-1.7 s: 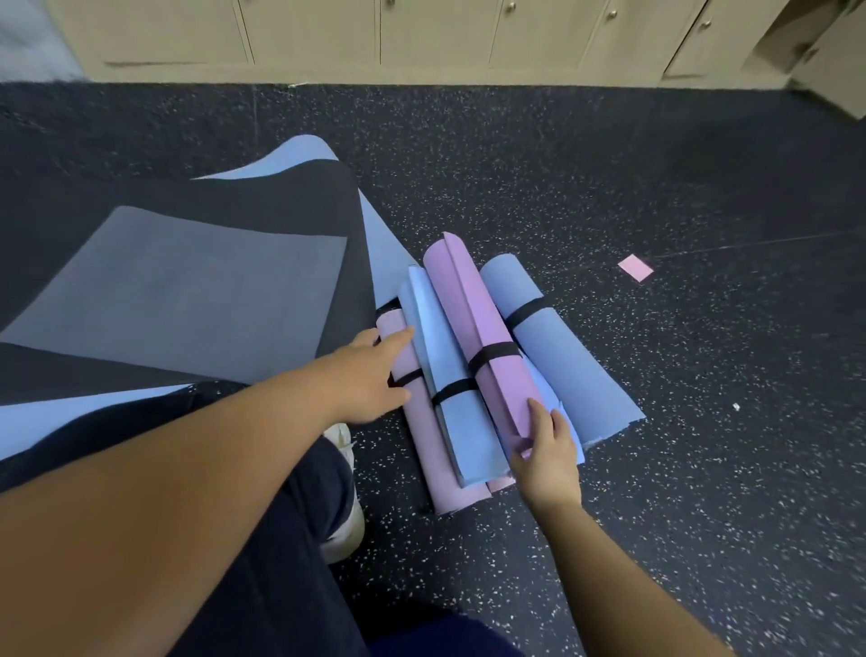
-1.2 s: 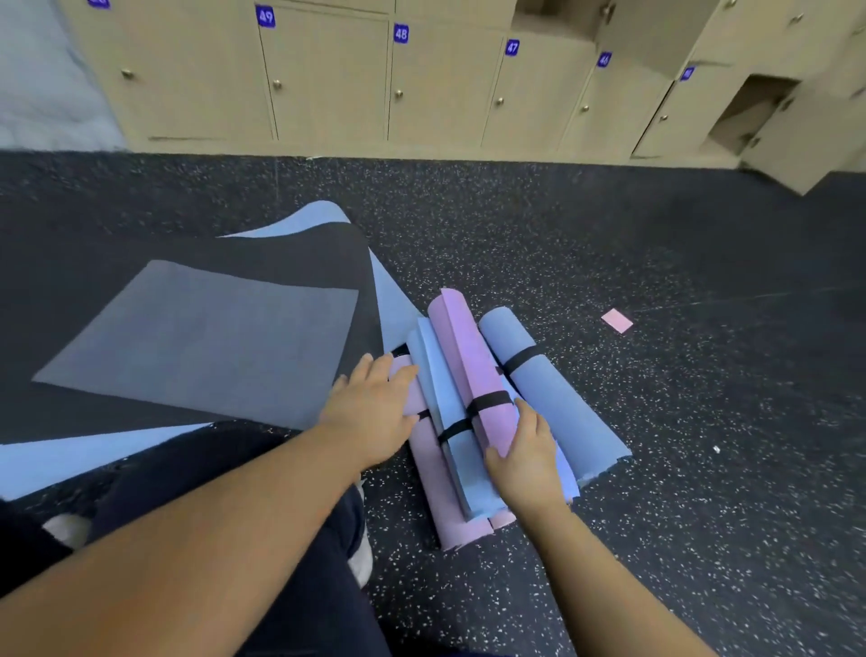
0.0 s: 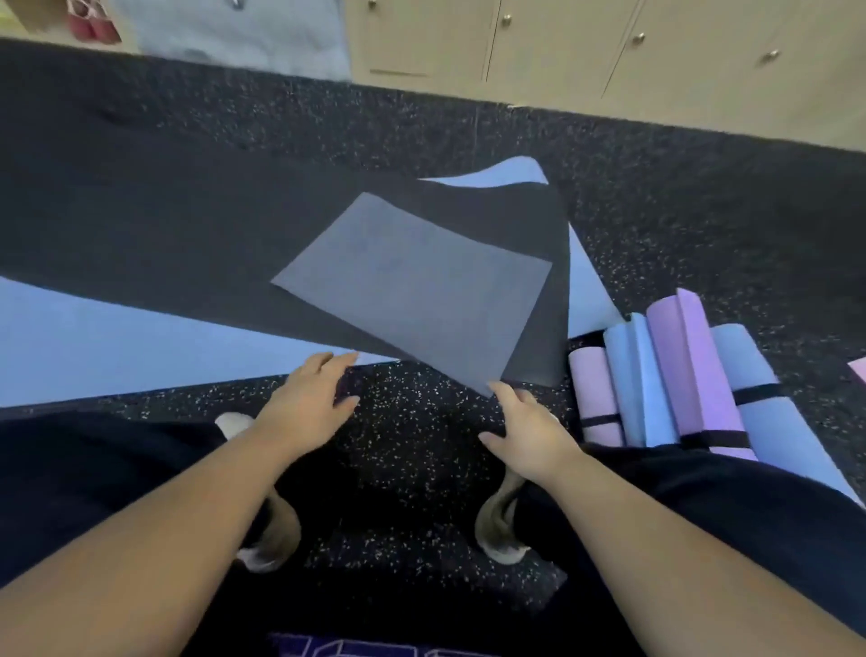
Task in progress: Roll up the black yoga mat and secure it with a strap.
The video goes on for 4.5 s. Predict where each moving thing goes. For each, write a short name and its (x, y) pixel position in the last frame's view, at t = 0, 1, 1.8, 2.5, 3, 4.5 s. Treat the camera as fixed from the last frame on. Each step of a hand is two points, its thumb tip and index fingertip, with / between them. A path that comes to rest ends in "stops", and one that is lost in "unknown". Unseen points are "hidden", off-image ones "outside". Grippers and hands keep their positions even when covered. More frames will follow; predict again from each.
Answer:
small grey mat: (422, 287) (422, 287) (422, 287) (416, 295) (417, 295) (490, 262)
left hand: (355, 397)/(353, 351) (370, 508)/(384, 493) (390, 431)/(389, 409) (416, 388)/(423, 358) (422, 386)/(426, 359) (500, 327)/(530, 261)
right hand: (478, 428)/(482, 377) (433, 461)/(427, 428) (440, 446)/(439, 415) (467, 387)/(468, 367) (464, 384)/(472, 365) (596, 276)/(578, 229)

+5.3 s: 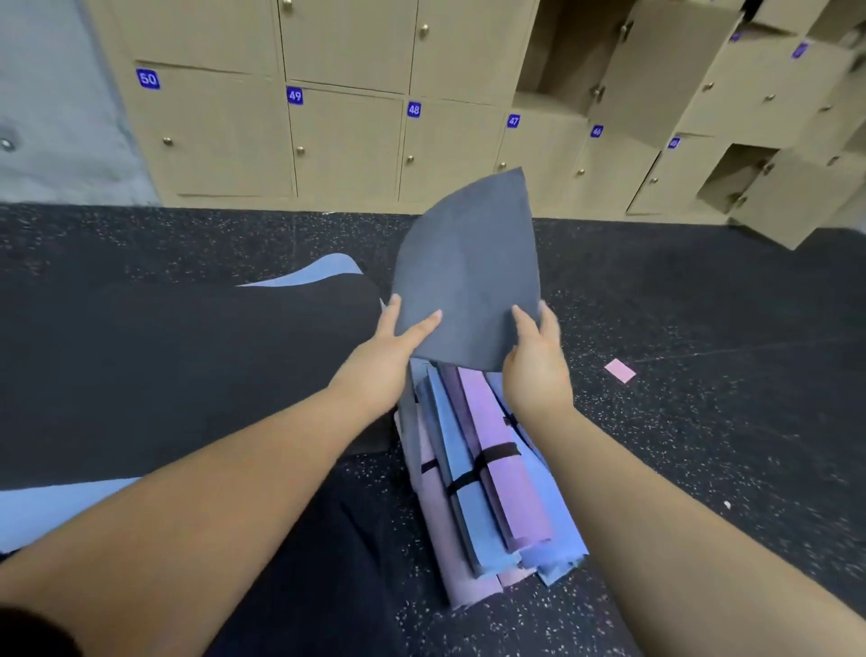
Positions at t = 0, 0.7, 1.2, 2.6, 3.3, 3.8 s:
small grey mat: (467, 278) (501, 401) (482, 421) (503, 397) stops
black yoga mat: (149, 373) (149, 373) (149, 373) (149, 373) (149, 373) (188, 345)
left hand: (381, 368)/(436, 309) (500, 468)/(528, 427) (485, 485)/(501, 437) (288, 459)/(296, 445) (277, 493)/(290, 464) (280, 477)/(280, 441)
right hand: (514, 343)/(517, 298) (584, 471)/(553, 426) (583, 533)/(546, 468) (329, 416)/(317, 401) (335, 436)/(326, 424) (336, 432)/(317, 428)

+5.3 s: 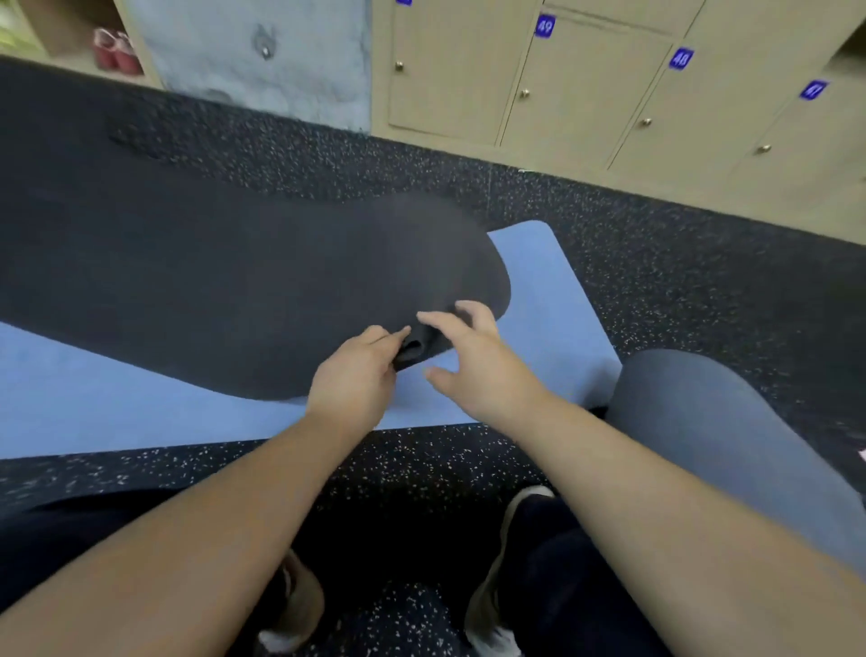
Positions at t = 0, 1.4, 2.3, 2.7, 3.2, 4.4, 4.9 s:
black yoga mat: (230, 278) outside outside outside outside (303, 256) (338, 257)
left hand: (387, 354)/(410, 316) (287, 348)/(329, 240) (215, 345)/(359, 304) (314, 438)/(442, 387) (310, 449)/(434, 391) (335, 403)/(431, 366) (428, 398)/(461, 366)
right hand: (428, 366)/(419, 312) (329, 298)/(344, 229) (428, 364)/(408, 289) (429, 345)/(390, 264) (318, 269)/(306, 268) (497, 316)/(478, 302) (445, 343)/(422, 320)

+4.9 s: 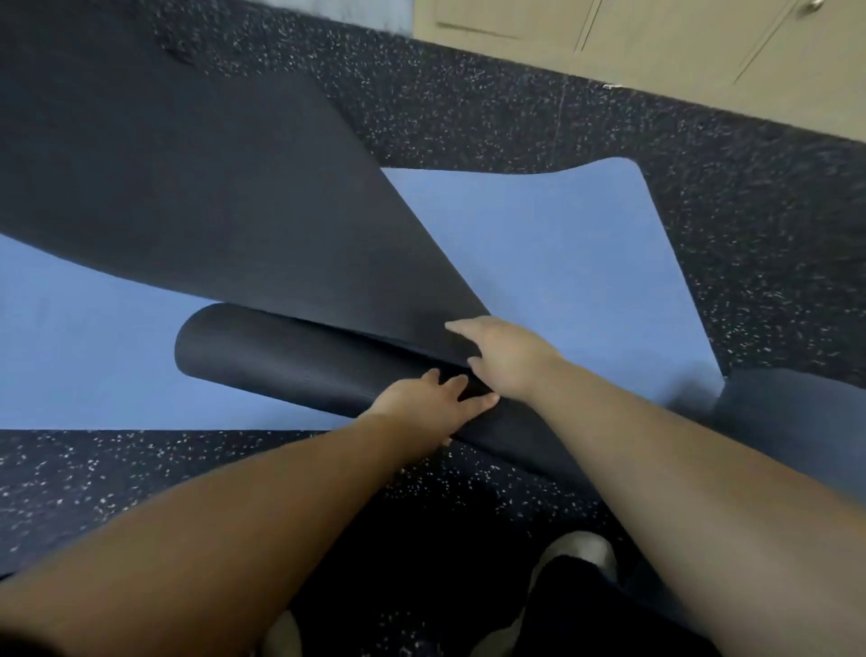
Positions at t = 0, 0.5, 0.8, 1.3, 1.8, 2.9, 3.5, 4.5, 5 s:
black yoga mat: (291, 244) (286, 284) (325, 277) (347, 313) (365, 240) (334, 291) (350, 260) (374, 260) (369, 288)
left hand: (441, 427)/(491, 387) (320, 388)/(351, 357) (317, 374)/(336, 349) (310, 364)/(309, 329) (445, 265)/(448, 219) (280, 313)/(266, 278) (410, 305)/(418, 269) (416, 323)/(436, 290) (229, 350)/(274, 313)
right hand: (471, 354)/(443, 318) (415, 393)/(390, 389) (412, 395)/(400, 370) (473, 363)/(460, 323) (462, 360)/(474, 295) (430, 336)/(455, 284) (419, 319)/(448, 262) (440, 321)/(452, 266) (465, 326)/(486, 277)

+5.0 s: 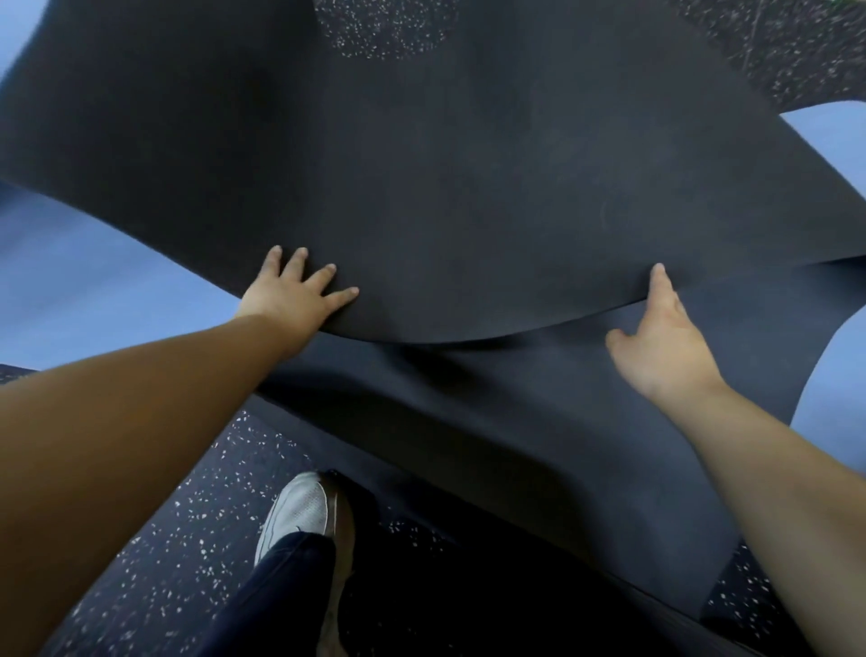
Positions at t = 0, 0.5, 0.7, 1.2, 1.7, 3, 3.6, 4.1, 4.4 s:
black yoga mat: (487, 257) (562, 246) (587, 234) (572, 281) (619, 275) (578, 319) (553, 326) (540, 334) (535, 339)
left hand: (301, 316)/(358, 275) (585, 198)/(567, 112) (559, 308)/(569, 230) (472, 350)/(451, 255) (579, 315)/(566, 242) (456, 431)/(438, 374) (422, 472)/(388, 445) (408, 482)/(377, 456) (415, 486)/(441, 445)
right hand: (623, 330)/(666, 261) (587, 344)/(624, 261) (593, 341)/(636, 276) (533, 400)/(534, 346) (552, 407)/(552, 368) (633, 518)/(678, 505) (713, 513)/(743, 494) (694, 469)/(740, 464) (714, 480)/(732, 469)

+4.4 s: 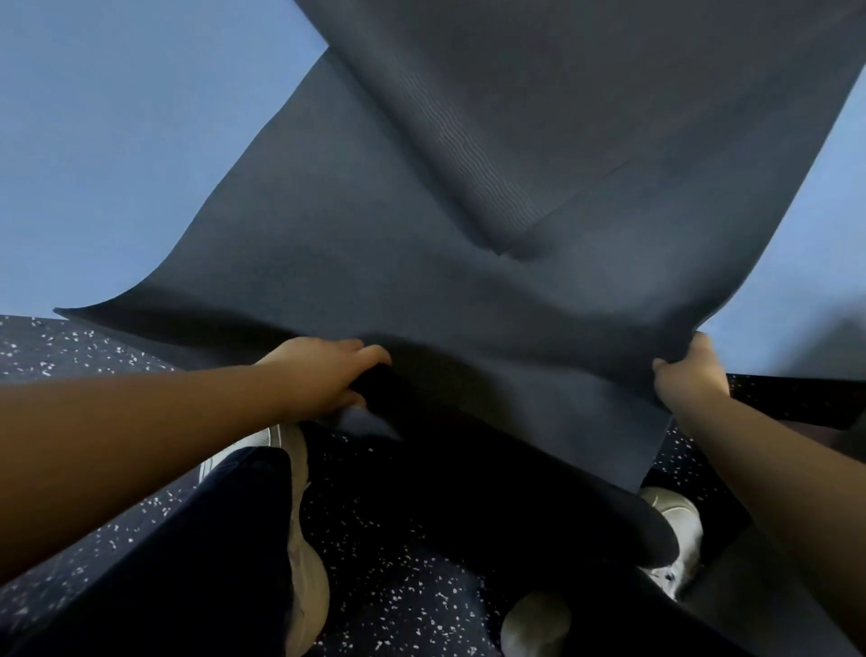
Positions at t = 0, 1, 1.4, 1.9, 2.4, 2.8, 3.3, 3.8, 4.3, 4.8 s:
black yoga mat: (487, 230) (448, 197) (459, 182) (454, 210) (448, 217) stops
left hand: (368, 394)/(392, 351) (434, 379)/(470, 342) (438, 337)/(430, 301) (299, 401)/(344, 332) (261, 446)/(332, 394) (291, 428)/(353, 388) (307, 382)/(320, 371) (271, 405)/(302, 375) (281, 402)/(306, 360) (294, 356)/(303, 336)
right hand: (658, 359)/(674, 347) (614, 240)/(662, 180) (514, 419)/(519, 349) (509, 446)/(507, 375) (517, 498)/(495, 430) (505, 483)/(476, 418) (509, 432)/(498, 412) (513, 415)/(511, 401) (517, 407)/(515, 399) (491, 400)/(509, 384)

